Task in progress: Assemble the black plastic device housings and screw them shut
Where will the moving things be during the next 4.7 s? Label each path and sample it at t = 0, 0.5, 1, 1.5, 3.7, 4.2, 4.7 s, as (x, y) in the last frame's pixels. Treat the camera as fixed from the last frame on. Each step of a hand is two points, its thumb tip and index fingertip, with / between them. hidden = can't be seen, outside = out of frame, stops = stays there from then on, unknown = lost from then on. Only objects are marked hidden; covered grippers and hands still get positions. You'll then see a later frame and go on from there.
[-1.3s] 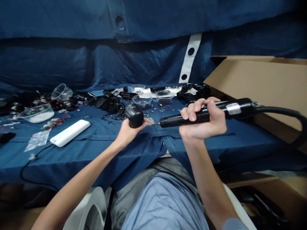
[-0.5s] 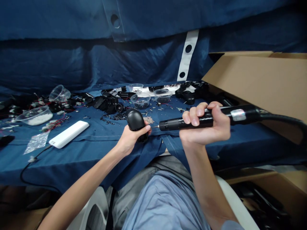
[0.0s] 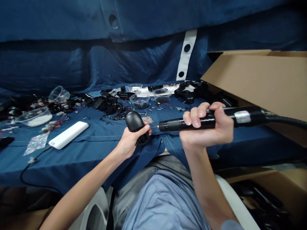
black corded electric screwdriver: (213, 120) (215, 124) (223, 131) (220, 144) (204, 126) stops
assembled black plastic housing: (136, 125) (135, 127) (136, 132) (126, 138) hidden hidden hidden
black housing shell with rounded hood: hidden hidden hidden hidden hidden (159, 120) (146, 126)
left hand: (151, 126)/(146, 125) (151, 127)/(146, 126) (155, 143)/(147, 129) (151, 160)/(140, 133) (48, 141)/(49, 139) unknown
right hand: (220, 107)/(214, 111) (222, 111)/(214, 117) (235, 117)/(227, 122) (232, 133)/(223, 139) unknown

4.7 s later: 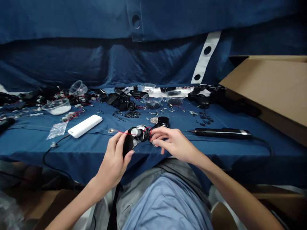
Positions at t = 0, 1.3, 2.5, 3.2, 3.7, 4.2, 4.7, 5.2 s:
black housing shell with rounded hood: (161, 125) (159, 127) (162, 127) (162, 127) (164, 125) (146, 119) (135, 117) (135, 125)
black housing half with motor and red wires: (133, 137) (138, 148) (138, 148) (138, 148) (138, 148) (136, 151) (138, 156) (143, 157)
left hand: (130, 150)/(128, 132) (143, 107)/(142, 107) (164, 116)/(161, 118) (164, 116)/(162, 116) (165, 116)/(163, 114) (152, 117)/(149, 116) (145, 114)/(145, 117) (145, 120)/(147, 119)
right hand: (152, 142)/(148, 136) (165, 131)/(160, 132) (170, 125)/(168, 124) (166, 125)/(166, 123) (166, 122)/(170, 117) (159, 99)/(158, 101) (143, 93)/(145, 93) (152, 110)/(152, 104)

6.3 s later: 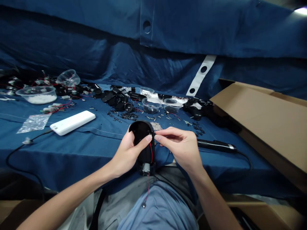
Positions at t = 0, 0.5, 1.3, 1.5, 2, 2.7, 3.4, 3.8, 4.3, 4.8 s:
black housing shell with rounded hood: (143, 142) (147, 148) (154, 157) (160, 164) (159, 168) (169, 144) (164, 146) (163, 147) (162, 150) (163, 150)
black housing half with motor and red wires: (147, 170) (135, 208) (157, 191) (164, 204) (155, 217) (160, 180) (152, 193) (153, 196) (153, 194) (155, 198)
left hand: (154, 135)/(150, 128) (158, 149)/(153, 140) (164, 155)/(163, 141) (169, 167)/(170, 146) (169, 174)/(169, 149) (160, 157)/(158, 151) (162, 160)/(160, 158) (161, 158)/(163, 157) (161, 159)/(162, 158) (163, 159)/(157, 153)
right hand: (154, 139)/(155, 134) (154, 154)/(150, 124) (166, 156)/(148, 142) (172, 168)/(149, 156) (170, 181)/(151, 164) (178, 144)/(162, 137) (173, 144)/(155, 142) (173, 147)/(157, 146) (170, 150)/(157, 144) (173, 153)/(156, 147)

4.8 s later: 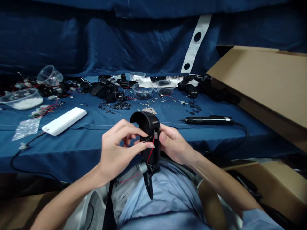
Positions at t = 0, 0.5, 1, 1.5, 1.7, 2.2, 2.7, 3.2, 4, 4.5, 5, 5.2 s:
black housing shell with rounded hood: (149, 134) (153, 127) (144, 129) (146, 130) (146, 132) (146, 131) (132, 127) (140, 130) (147, 135) (148, 137) (150, 138) (150, 138)
black housing half with motor and red wires: (148, 178) (155, 168) (153, 161) (155, 161) (153, 158) (152, 159) (143, 161) (172, 187) (158, 175) (156, 176) (154, 175) (154, 175)
left hand: (152, 143)/(145, 138) (151, 138)/(141, 121) (149, 138)/(138, 120) (148, 139)/(143, 121) (147, 140)/(146, 123) (148, 141)/(143, 117) (140, 128)/(128, 107) (142, 124)/(142, 118) (137, 130)/(144, 118) (140, 132)/(145, 120) (141, 136)/(147, 122) (142, 136)/(146, 122)
right hand: (159, 135)/(144, 133) (164, 122)/(147, 122) (151, 136)/(146, 123) (154, 140)/(149, 127) (154, 142)/(150, 128) (149, 138)/(147, 124) (150, 167)/(137, 168) (151, 146)/(146, 149) (157, 144)/(153, 144) (155, 148)/(151, 143) (157, 155)/(148, 151) (157, 156)/(148, 150)

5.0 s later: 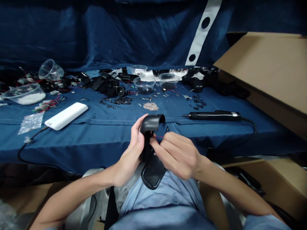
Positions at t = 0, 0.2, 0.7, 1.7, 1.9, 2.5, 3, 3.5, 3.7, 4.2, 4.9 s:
black corded electric screwdriver: (213, 116) (213, 116) (213, 116) (213, 116) (213, 116) (213, 116) (213, 116) (213, 116) (213, 116) (213, 116) (245, 100)
black housing shell with rounded hood: (150, 133) (150, 134) (138, 126) (124, 128) (125, 126) (126, 126) (128, 122) (130, 125) (126, 131) (150, 133) (151, 122)
black housing half with motor and red wires: (154, 171) (154, 171) (144, 150) (169, 142) (168, 144) (156, 129) (146, 127) (143, 127) (136, 134) hidden hidden
left hand: (140, 131)/(148, 117) (142, 132)/(147, 117) (147, 134)/(135, 103) (139, 137)/(121, 115) (138, 136)/(124, 113) (137, 130)/(127, 111) (129, 133)/(126, 107) (134, 132)/(129, 111) (140, 136)/(134, 113) (161, 136)/(164, 124) (164, 125)/(158, 112)
right hand: (158, 151)/(148, 147) (157, 152)/(148, 146) (153, 155)/(164, 157) (155, 161)/(165, 131) (150, 166)/(165, 134) (139, 147)/(156, 125) (135, 140)/(149, 121) (135, 144)/(140, 119) (126, 157)/(129, 131) (180, 124)/(175, 123) (247, 95)/(298, 98)

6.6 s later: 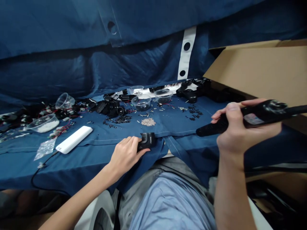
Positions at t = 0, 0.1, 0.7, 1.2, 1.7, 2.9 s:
black corded electric screwdriver: (237, 119) (238, 119) (242, 119) (247, 118) (250, 115) (241, 99)
black housing shell with rounded hood: (145, 141) (146, 141) (142, 136) (135, 131) (140, 134) (144, 132)
left hand: (149, 149)/(140, 143) (149, 150)/(141, 146) (150, 140)/(147, 128) (133, 120)/(138, 117) (153, 134)/(149, 128) (159, 132)/(160, 123)
right hand: (231, 103)/(239, 105) (234, 103)/(243, 105) (237, 102)/(245, 104) (242, 102)/(250, 106) (245, 97)/(249, 105) (278, 68)/(263, 83)

